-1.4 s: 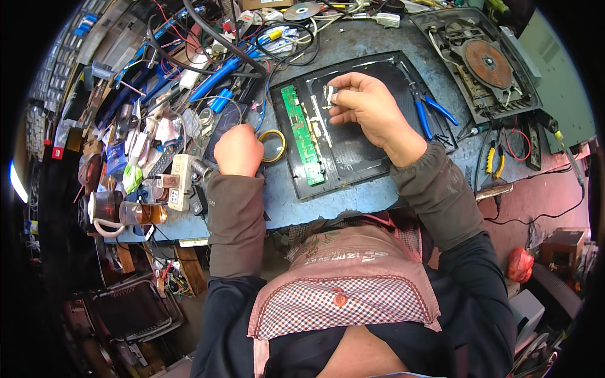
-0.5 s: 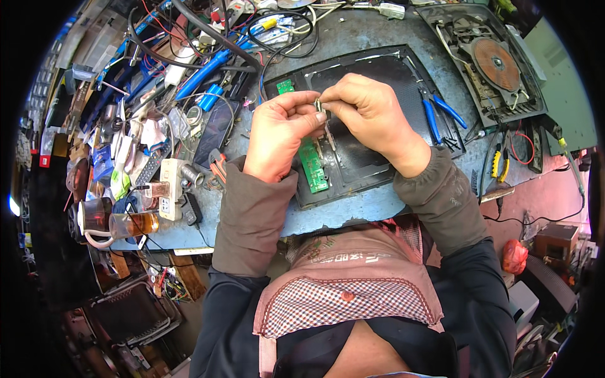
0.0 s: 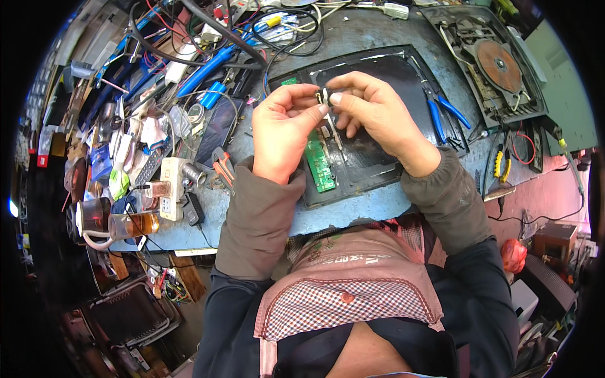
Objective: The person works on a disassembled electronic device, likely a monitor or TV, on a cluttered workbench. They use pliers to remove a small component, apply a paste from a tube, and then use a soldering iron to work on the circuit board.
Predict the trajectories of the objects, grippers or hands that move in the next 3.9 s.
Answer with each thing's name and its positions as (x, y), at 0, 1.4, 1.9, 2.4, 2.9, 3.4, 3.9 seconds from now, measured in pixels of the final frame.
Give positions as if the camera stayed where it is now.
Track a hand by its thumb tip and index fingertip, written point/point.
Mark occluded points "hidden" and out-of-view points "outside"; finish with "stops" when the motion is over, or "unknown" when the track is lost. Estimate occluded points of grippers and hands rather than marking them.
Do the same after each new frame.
small black component with white glue: (322, 96) (334, 108) (328, 102) (259, 125) (260, 119) stops
left hand: (323, 106)/(317, 88) (337, 119)/(334, 109) (327, 105)/(322, 91) (252, 113)/(249, 116) (256, 101)/(245, 115) (215, 94)/(198, 78) (223, 170)/(217, 168)
right hand: (335, 93)/(325, 97) (338, 112)/(325, 107) (342, 105)/(327, 96) (345, 122)/(336, 118) (339, 134)/(334, 130) (335, 137)/(330, 128) (345, 135)/(339, 125)

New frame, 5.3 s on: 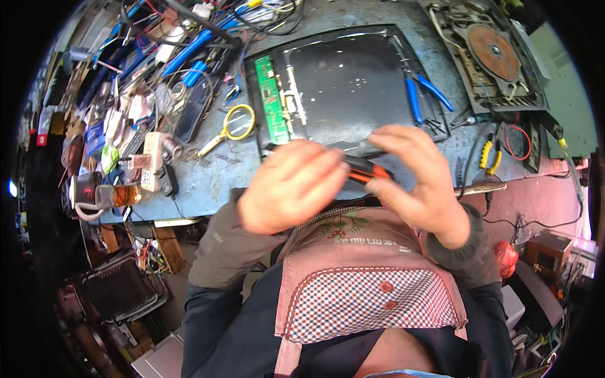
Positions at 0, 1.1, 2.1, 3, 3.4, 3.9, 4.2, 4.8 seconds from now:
red and black utility knife: (352, 167) (303, 76) (302, 99) (297, 78) (300, 79) (298, 80) (299, 78) (303, 82)
left hand: (325, 186)/(340, 165) (325, 181)/(312, 144) stops
right hand: (374, 182)/(376, 139) (357, 106)/(328, 97) (336, 127)/(315, 99) (335, 108)/(314, 87) (340, 105)/(323, 89) (320, 103)/(329, 97) (325, 99)/(332, 92) (318, 102)/(330, 103)

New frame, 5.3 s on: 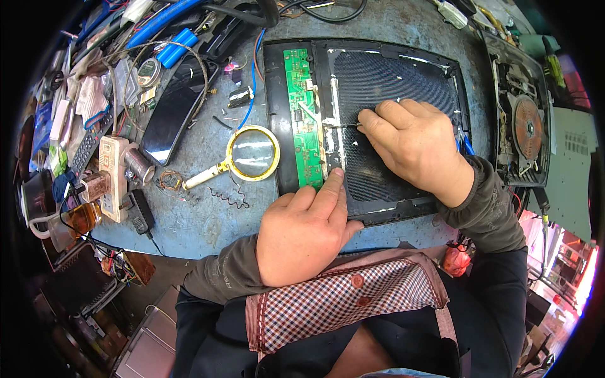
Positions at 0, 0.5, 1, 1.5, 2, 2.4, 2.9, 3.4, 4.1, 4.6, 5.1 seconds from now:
red and black utility knife: (380, 129) (380, 127) (378, 140) (375, 137) (378, 126) (379, 130) (378, 130) (378, 128) (379, 141) (387, 118) (388, 127)
right hand: (374, 133)/(369, 121) (368, 131)/(375, 126) (370, 148)/(355, 128) (371, 145)/(354, 124) (368, 135)/(353, 112) (370, 136)/(352, 115) (378, 140)/(356, 116) (376, 142)/(359, 118) (373, 143)/(358, 125) (374, 120)/(359, 105) (376, 130)/(360, 115)

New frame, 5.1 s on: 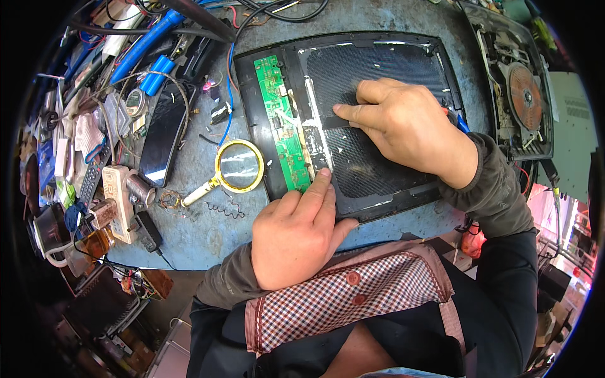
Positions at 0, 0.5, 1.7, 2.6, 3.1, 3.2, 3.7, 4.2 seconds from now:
red and black utility knife: (373, 118) (377, 135) (377, 109) (359, 125) (355, 125) (356, 126) (380, 127) (373, 130)
right hand: (361, 123)/(342, 110) (370, 142)/(347, 126) (361, 111)/(352, 100) (346, 126)/(330, 114) (347, 136)/(326, 117) (347, 135)/(329, 118) (369, 123)/(364, 110) (368, 127)/(363, 119)

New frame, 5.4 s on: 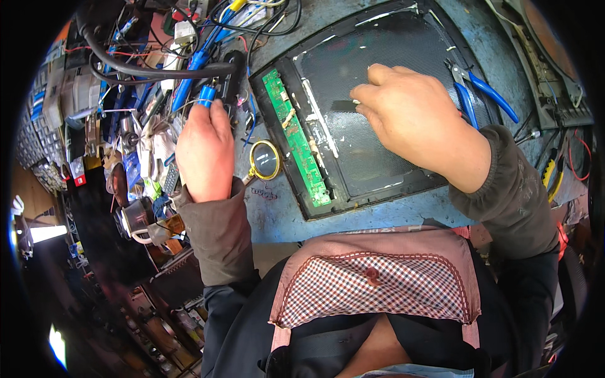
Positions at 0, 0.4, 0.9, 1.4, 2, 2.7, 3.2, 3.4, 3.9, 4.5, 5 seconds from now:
red and black utility knife: (378, 111) (380, 109) (380, 108) (379, 109) (369, 129) (364, 126) (362, 126) (361, 129) (366, 130) (362, 114) (354, 120)
left hand: (218, 110)/(209, 114) (287, 145)/(287, 130) (315, 151)/(313, 144) (315, 150)/(310, 144) (340, 190)/(341, 178) (350, 198)/(347, 180) stops
right hand: (373, 110)/(370, 104) (370, 107)/(364, 95) (370, 108)/(364, 94) (370, 109)/(364, 95) (357, 130)/(349, 121) (363, 135)/(349, 123) (365, 140)/(347, 129) (368, 148)/(342, 135) (371, 141)/(348, 131) (365, 123)/(343, 111) (350, 125)/(335, 117)

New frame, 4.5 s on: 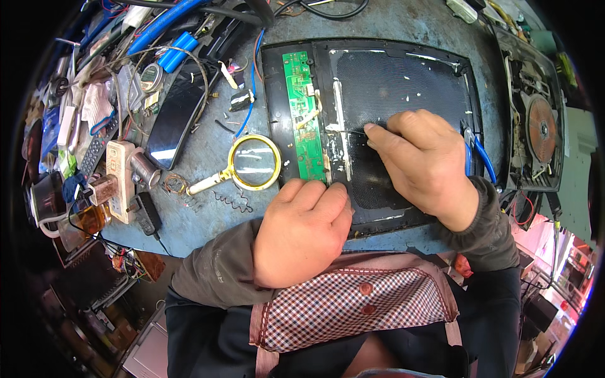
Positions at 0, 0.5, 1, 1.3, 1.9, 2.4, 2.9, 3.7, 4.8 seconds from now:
red and black utility knife: (389, 139) (372, 141) (374, 145) (377, 144) (398, 144) (399, 128) (396, 129) (394, 126) (429, 192)
left hand: (337, 221)/(343, 203) (337, 220)/(343, 202) (337, 217)/(344, 200) (320, 177)/(321, 152) (319, 167)/(311, 159) (309, 157)/(299, 154) (306, 167)/(302, 157) (307, 165)/(301, 161) (214, 174)/(205, 151)
right hand: (384, 148)/(372, 130) (364, 143)/(352, 130) (357, 149)/(346, 140) (355, 153)/(345, 143) (379, 173)/(377, 160) (388, 127)/(387, 122) (379, 130)/(380, 119) (372, 128)/(374, 113) (439, 166)/(404, 93)

